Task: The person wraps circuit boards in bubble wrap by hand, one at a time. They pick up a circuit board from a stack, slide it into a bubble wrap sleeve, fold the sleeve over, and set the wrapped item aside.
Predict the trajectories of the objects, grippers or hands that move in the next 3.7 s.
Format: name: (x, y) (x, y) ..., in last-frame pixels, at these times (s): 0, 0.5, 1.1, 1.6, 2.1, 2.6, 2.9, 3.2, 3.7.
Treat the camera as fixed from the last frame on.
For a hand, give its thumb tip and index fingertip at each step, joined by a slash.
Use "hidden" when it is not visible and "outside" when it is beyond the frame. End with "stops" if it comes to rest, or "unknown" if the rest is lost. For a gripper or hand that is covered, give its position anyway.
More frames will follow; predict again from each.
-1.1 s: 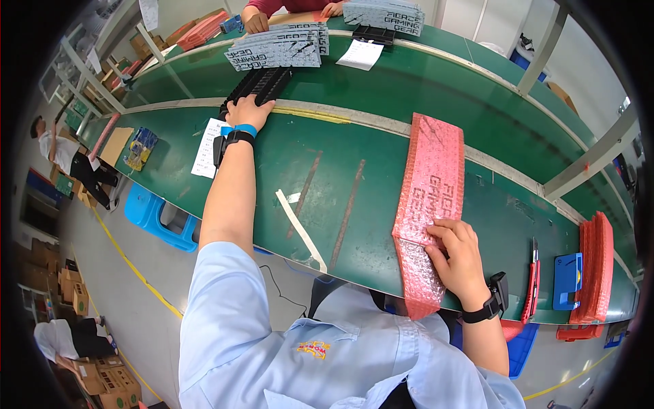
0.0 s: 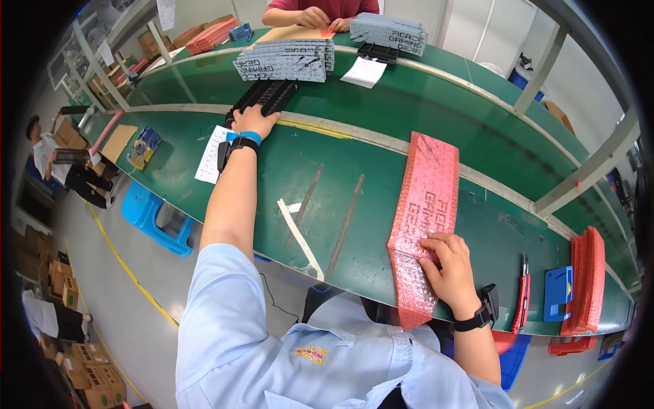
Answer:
circuit board in pink bubble sleeve: (427, 194) (430, 198) (431, 199) (441, 177) (440, 169) (411, 183) stops
empty pink bubble sleeve: (412, 286) (412, 286) (412, 286) (412, 286) (412, 286) (412, 286) (412, 286) (395, 260) (392, 249)
left hand: (278, 114)/(259, 106) (272, 126)/(255, 117) stops
right hand: (424, 260)/(426, 243) (420, 260)/(424, 243) (422, 254)/(427, 236) (453, 236)/(454, 223) (462, 232)/(461, 219) (422, 239)/(420, 230) (407, 240)/(408, 227) (392, 265)/(404, 251) (368, 270)/(369, 244)

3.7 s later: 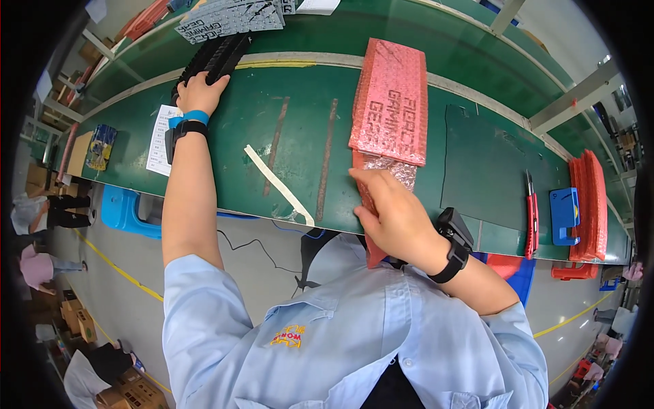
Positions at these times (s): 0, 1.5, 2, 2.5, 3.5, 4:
circuit board in pink bubble sleeve: (391, 101) (389, 97) (385, 99) (378, 96) (375, 104) (370, 109)
empty pink bubble sleeve: (386, 176) (373, 189) stops
right hand: (363, 205)/(359, 174) (400, 158)/(411, 151) (395, 141)/(403, 125) (418, 77)/(434, 73) (401, 56)/(415, 61) (382, 53)/(395, 57)

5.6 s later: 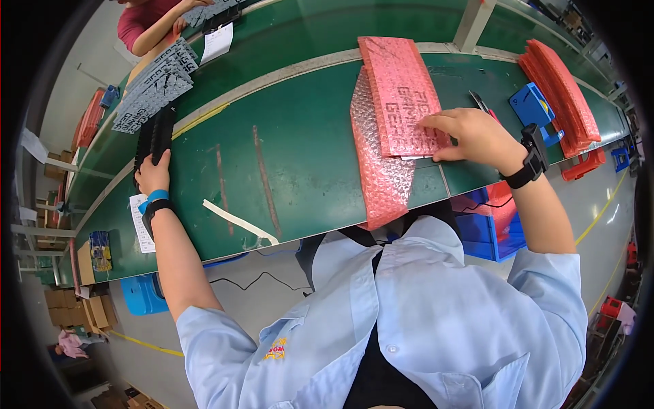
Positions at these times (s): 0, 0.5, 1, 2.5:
circuit board in pink bubble sleeve: (402, 96) (385, 87) (378, 90) (378, 90)
empty pink bubble sleeve: (383, 172) (383, 172) (382, 181) (368, 154)
right hand: (441, 158)/(423, 124) (411, 144)/(400, 128) (390, 164)/(394, 150) (337, 199)/(328, 170)

